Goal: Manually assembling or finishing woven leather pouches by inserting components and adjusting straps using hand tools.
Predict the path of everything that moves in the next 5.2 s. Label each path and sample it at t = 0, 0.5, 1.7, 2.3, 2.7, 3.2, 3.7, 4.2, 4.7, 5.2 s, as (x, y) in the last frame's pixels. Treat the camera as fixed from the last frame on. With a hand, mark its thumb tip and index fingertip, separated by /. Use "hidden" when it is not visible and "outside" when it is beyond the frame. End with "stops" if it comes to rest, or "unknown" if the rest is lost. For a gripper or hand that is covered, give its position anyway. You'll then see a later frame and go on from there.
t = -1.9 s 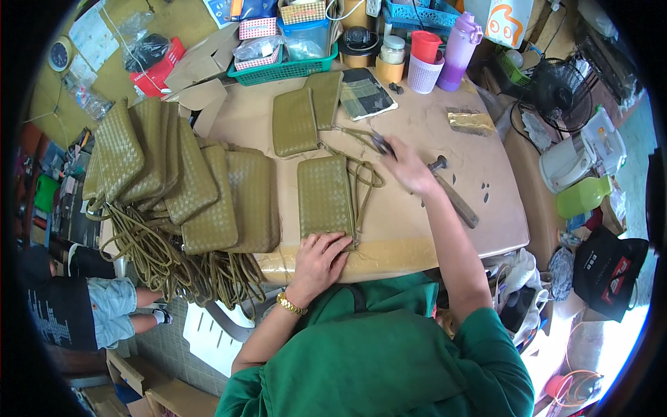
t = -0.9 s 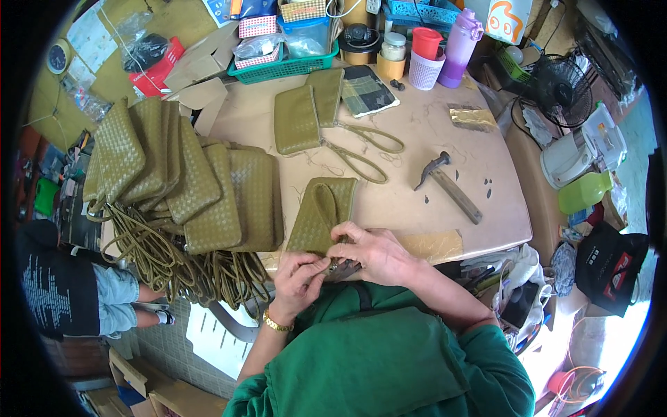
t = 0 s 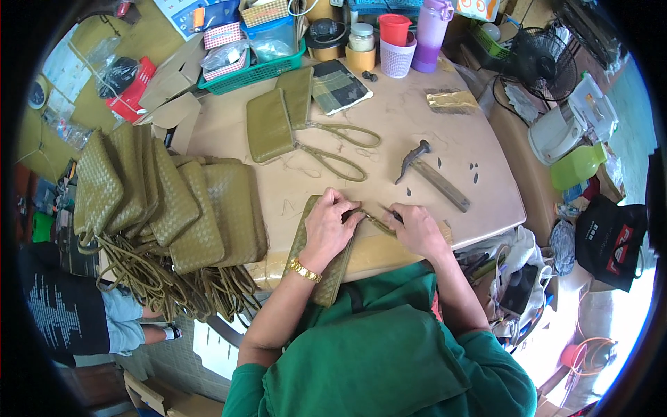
olive woven pouch with wrist strap: (328, 273) (332, 259) (341, 227) (354, 214) (358, 235) (345, 249) (337, 259) (339, 260) stops
black thread snips: (393, 214) (389, 209) (388, 202) (390, 189) (380, 196) (373, 188) (336, 213) (346, 213) (344, 213) (358, 204)
left hand: (358, 216)/(357, 207) (343, 203)/(339, 202) (323, 222)/(326, 198) (233, 225)/(211, 198) (240, 275)/(208, 246) (319, 214)/(317, 210) (308, 208)/(307, 210) (315, 216)/(309, 208) (313, 224)/(311, 225) (319, 225)/(313, 214)
right hand: (390, 216)/(394, 212) (385, 217)/(391, 201) (367, 202)/(365, 181) (375, 196)/(369, 178) (367, 199)/(366, 185) (352, 199)/(353, 198) (338, 220)/(342, 203) (343, 224)/(347, 204) (339, 221)/(342, 206) (346, 209)/(352, 193)

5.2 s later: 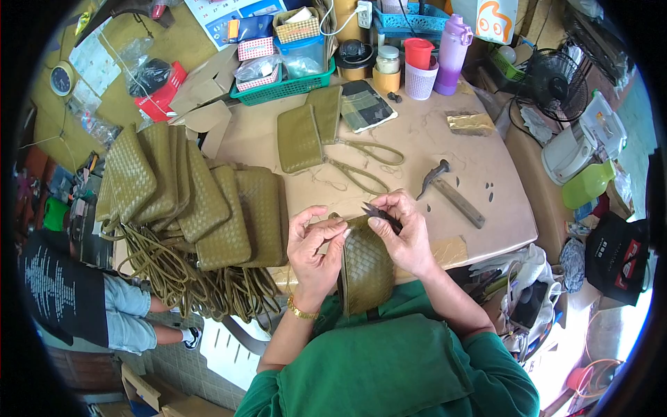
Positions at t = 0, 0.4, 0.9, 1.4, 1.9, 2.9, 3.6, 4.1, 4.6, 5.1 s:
olive woven pouch with wrist strap: (367, 267) (363, 272) (363, 284) (366, 281) (369, 281) (364, 283) (359, 280) (368, 278) (370, 286) (362, 275)
black thread snips: (381, 216) (365, 234) (373, 244) (373, 242) (396, 205) (390, 226) (399, 234) (386, 227) (368, 240) (392, 222)
left hand: (345, 233)/(340, 223) (342, 230)/(337, 232) (323, 253)/(327, 252) (350, 245)/(338, 223) (344, 244)/(343, 233) (362, 245)/(356, 244) (342, 253)/(336, 223) (350, 256)/(348, 228) (365, 250)/(360, 239) (346, 239)/(345, 242)
right hand: (371, 220)/(376, 205) (359, 240)/(361, 226) (355, 256)/(365, 221) (374, 237)/(364, 217) (379, 207)/(375, 226) (369, 232)/(369, 243) (369, 241)/(370, 233) (365, 237)/(375, 237) (366, 244)/(371, 236) (378, 233)/(386, 219)

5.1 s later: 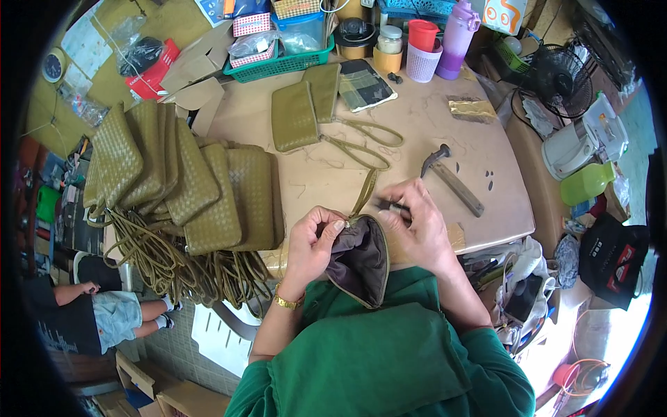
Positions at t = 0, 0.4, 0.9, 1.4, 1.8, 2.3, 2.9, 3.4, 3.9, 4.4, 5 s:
olive woven pouch with wrist strap: (359, 261) (360, 270) (357, 268) (359, 262) (361, 270) (364, 269) (366, 267) (347, 257) (352, 256) (366, 225) (343, 246)
black thread snips: (392, 206) (371, 227) (368, 232) (393, 215) (377, 242) (394, 237) (388, 222) (364, 266) (378, 214) (343, 254) (386, 223)
left hand: (343, 222)/(341, 226) (344, 222)/(340, 226) (335, 219)/(334, 225) (333, 228)/(328, 237) (344, 233)/(338, 240) (337, 245)/(328, 239) (350, 250)/(345, 237) (307, 222)/(312, 215) (346, 225)/(327, 206) (320, 232)/(321, 227) (314, 222)/(315, 207)
right hand: (377, 217)/(386, 203) (371, 236)/(373, 219) (366, 240)/(374, 222) (378, 225)/(390, 207) (368, 243)/(379, 225) (378, 249)/(378, 232) (372, 240)/(362, 224) (357, 269)/(349, 237) (369, 211)/(366, 203) (345, 252)/(345, 239) (357, 221)/(361, 204)

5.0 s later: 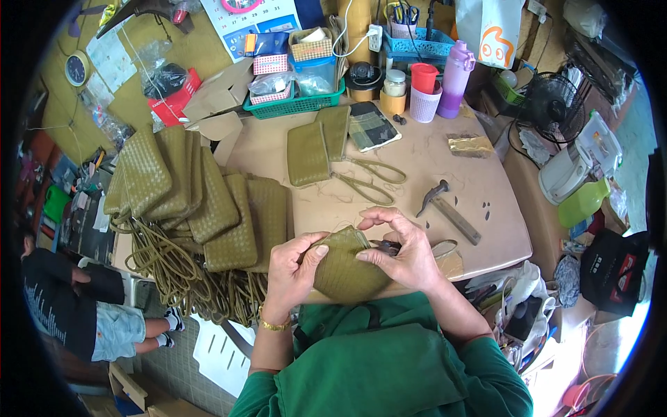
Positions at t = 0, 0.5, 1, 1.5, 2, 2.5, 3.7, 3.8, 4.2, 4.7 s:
olive woven pouch with wrist strap: (349, 268) (370, 283) (356, 271) (367, 268) (367, 272) (366, 274) (361, 279) (364, 272) (362, 214) (356, 221)
black thread snips: (387, 247) (402, 212) (388, 238) (380, 238) (377, 226) (372, 229) (377, 244) (376, 245) (367, 261) (384, 252)
left hand: (324, 246)/(325, 234) (366, 283)/(363, 251) (355, 252)/(345, 222) (346, 229)/(342, 231) (334, 227)/(342, 231) (352, 236)/(352, 227) (332, 240)/(334, 238) (340, 235)/(336, 223) (340, 248)/(337, 251) (353, 281)/(347, 257)
right hand: (362, 246)/(366, 231) (377, 218)/(376, 219) (369, 247)/(366, 237) (391, 235)/(373, 224) (371, 233)/(378, 221) (369, 235)/(376, 227) (374, 243)/(375, 228) (374, 243)/(373, 226) (374, 259)/(370, 247) (374, 258)/(378, 243)

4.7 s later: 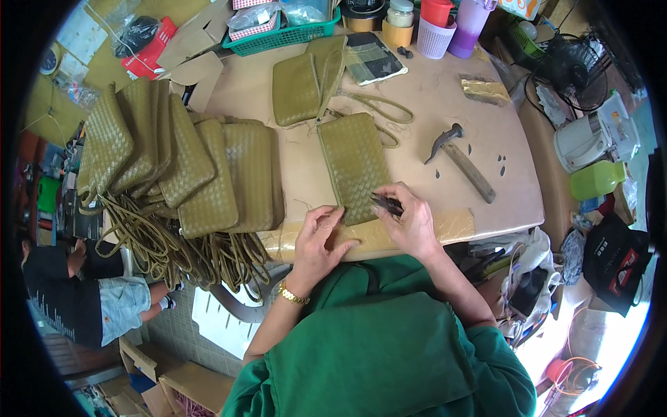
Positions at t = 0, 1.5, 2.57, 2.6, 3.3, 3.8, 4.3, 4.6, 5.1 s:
olive woven pouch with wrist strap: (354, 167) (360, 154) (371, 250) (372, 251) (362, 245) (371, 250) (370, 241) (371, 248) (376, 247)
black thread snips: (387, 204) (373, 215) (388, 185) (387, 185) (395, 181) (366, 213) (393, 174) (364, 210) (363, 191)
left hand: (350, 237)/(343, 210) (345, 198)/(355, 189) (349, 222)/(360, 204) (351, 220)/(360, 204) (333, 191)/(336, 196) (346, 218)/(333, 169) (342, 212)/(332, 168) (338, 213)/(320, 159) (355, 212)/(350, 191)
right hand: (375, 211)/(380, 193) (372, 219)/(374, 203) (369, 197)/(370, 205) (368, 196)/(370, 204) (368, 190)/(368, 187) (363, 209)/(362, 202) (363, 185)/(366, 188) (354, 211)/(364, 206) (355, 196)/(368, 190)

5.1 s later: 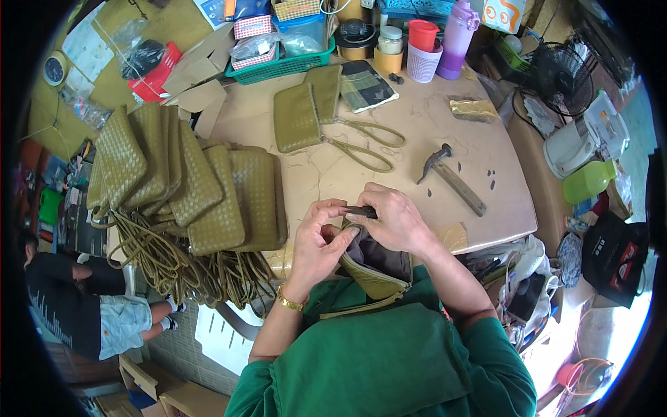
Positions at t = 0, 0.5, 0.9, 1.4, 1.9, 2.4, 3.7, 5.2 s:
black thread snips: (361, 212) (392, 196) (378, 201) (385, 209) (364, 212) (385, 200) (396, 228) (404, 192)
left hand: (353, 230)/(349, 212) (352, 234)/(350, 218) (345, 217)/(341, 222) (348, 219)/(342, 215) (359, 226)/(360, 217) (360, 223)/(355, 218) (344, 217)/(339, 222) (349, 244)/(346, 212)
right hand: (353, 216)/(365, 210) (374, 198)/(380, 198) (367, 215)/(371, 202) (370, 216)/(374, 204) (374, 215)/(368, 206) (369, 206)/(372, 201) (374, 228)/(391, 219) (383, 207)/(387, 205)

